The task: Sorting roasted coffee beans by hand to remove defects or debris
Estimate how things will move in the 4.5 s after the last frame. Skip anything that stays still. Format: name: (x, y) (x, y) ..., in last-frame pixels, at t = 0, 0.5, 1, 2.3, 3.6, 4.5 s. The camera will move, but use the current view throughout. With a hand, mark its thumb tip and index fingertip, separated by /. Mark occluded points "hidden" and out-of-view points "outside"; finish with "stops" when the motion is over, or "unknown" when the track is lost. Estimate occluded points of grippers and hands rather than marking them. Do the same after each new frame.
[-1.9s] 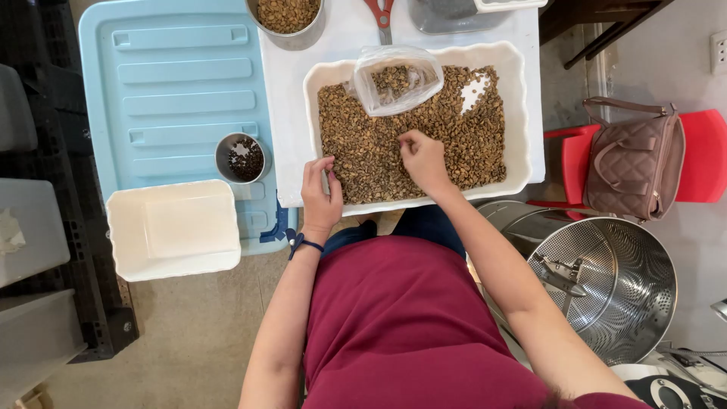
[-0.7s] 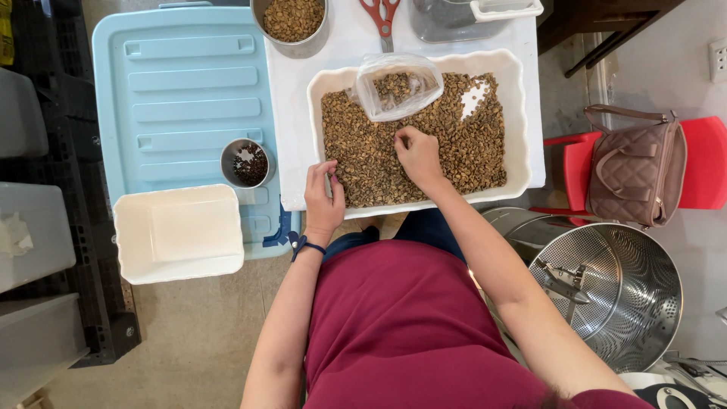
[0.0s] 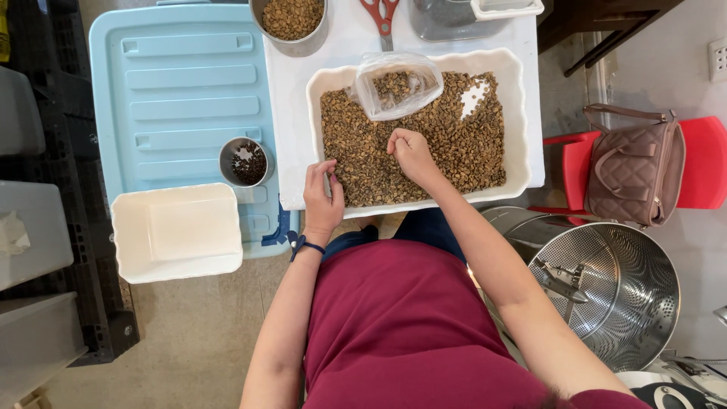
small bunch of coffee beans: (396, 140) (379, 131) (367, 170) (365, 141) (336, 176) (346, 173)
right hand: (399, 144)/(386, 153) (382, 132)/(372, 130) (371, 173)/(364, 168) (360, 143)/(358, 142) (344, 178)/(335, 173) (354, 179)/(348, 166)

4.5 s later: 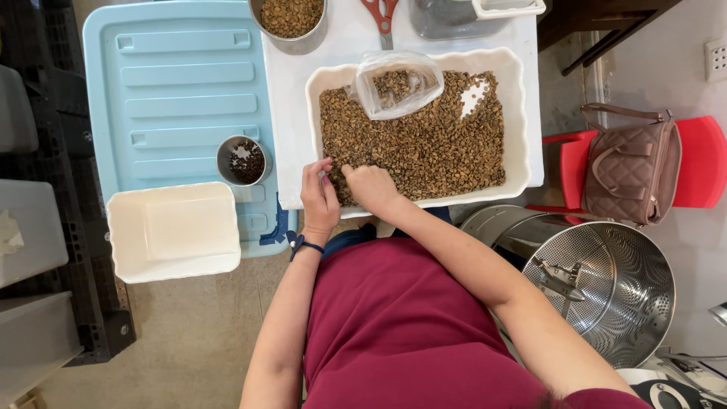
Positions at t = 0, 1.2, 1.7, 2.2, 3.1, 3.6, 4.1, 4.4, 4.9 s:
small bunch of coffee beans: (345, 172) (414, 148) (398, 167) (395, 164) (395, 166) (418, 147) (384, 157) (383, 152) (380, 164)
right hand: (354, 178)/(347, 165) (412, 151)/(411, 153) (403, 170)/(392, 168) (397, 168)/(397, 164) (392, 167)/(391, 169) (415, 155)/(406, 160) (387, 160)/(380, 156) (386, 152)/(382, 156) (383, 167)/(374, 168)

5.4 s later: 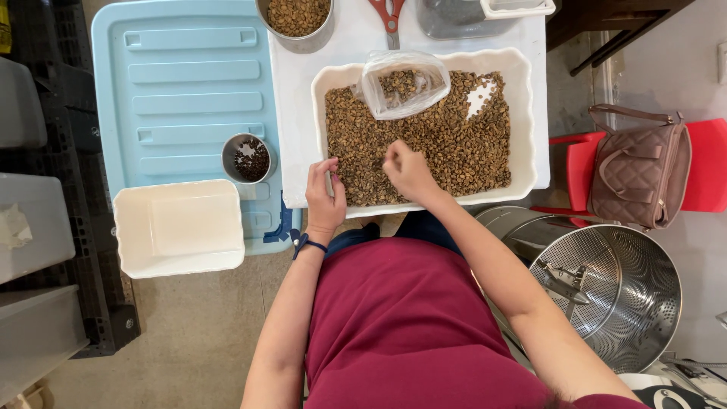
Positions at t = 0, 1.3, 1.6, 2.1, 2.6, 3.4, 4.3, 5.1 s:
small bunch of coffee beans: (390, 158) (384, 155) (388, 153) (399, 150) (391, 87) hidden hidden hidden
right hand: (389, 162)/(386, 163) (387, 158)/(385, 154) (385, 153)/(385, 158) (403, 151)/(394, 162) (391, 95)/(385, 109) (395, 190)/(402, 152) (451, 161)/(447, 155) (397, 173)/(399, 175)

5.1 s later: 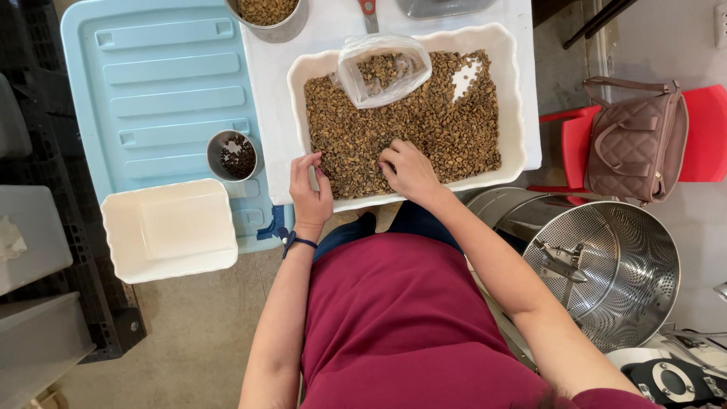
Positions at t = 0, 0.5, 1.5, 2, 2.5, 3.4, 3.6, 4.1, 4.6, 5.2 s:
small bunch of coffee beans: hidden (368, 156) (366, 176) (353, 165) (347, 162) (440, 108) (440, 108) (447, 99) (421, 100) (410, 102)
right hand: (382, 164)/(385, 165) (373, 160)/(365, 156) (371, 176)/(365, 177) (357, 167)/(348, 165) (348, 163)/(347, 163) (440, 113)/(439, 105) (438, 114)/(438, 109) (447, 102)/(446, 108) (425, 103)/(415, 107) (408, 105)/(405, 105)

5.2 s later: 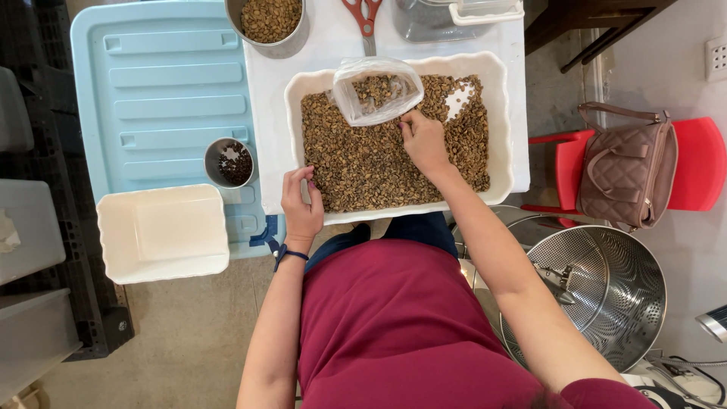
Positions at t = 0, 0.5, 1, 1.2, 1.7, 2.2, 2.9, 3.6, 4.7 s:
small bunch of coffee beans: (403, 120) (416, 124) (401, 129) (401, 129) (394, 130) (399, 130) (397, 129) (366, 89) hidden
right hand: (402, 124)/(399, 123) (420, 126)/(409, 136) (404, 133)/(396, 128) (401, 134)/(397, 128) (394, 132)/(394, 129) (396, 133)/(393, 136) (392, 132)/(391, 134) (371, 100)/(358, 80) (356, 151)/(355, 151)

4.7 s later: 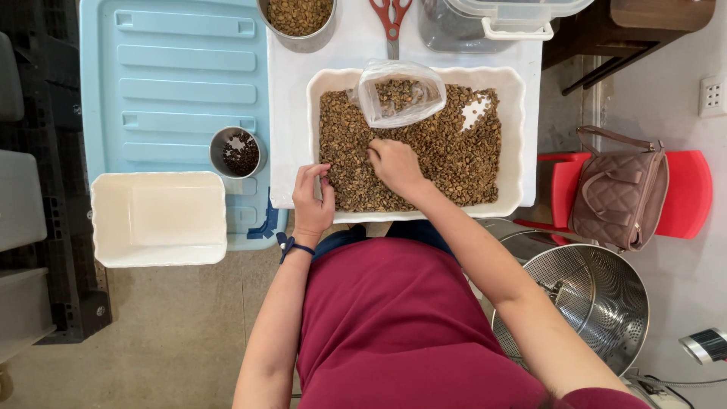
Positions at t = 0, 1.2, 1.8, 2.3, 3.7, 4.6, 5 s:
right hand: (370, 152)/(368, 151) (398, 139)/(399, 133) (398, 137)/(404, 138) (426, 146)/(433, 152) (393, 168)/(390, 164) (400, 144)/(396, 137) (396, 141)/(395, 138)

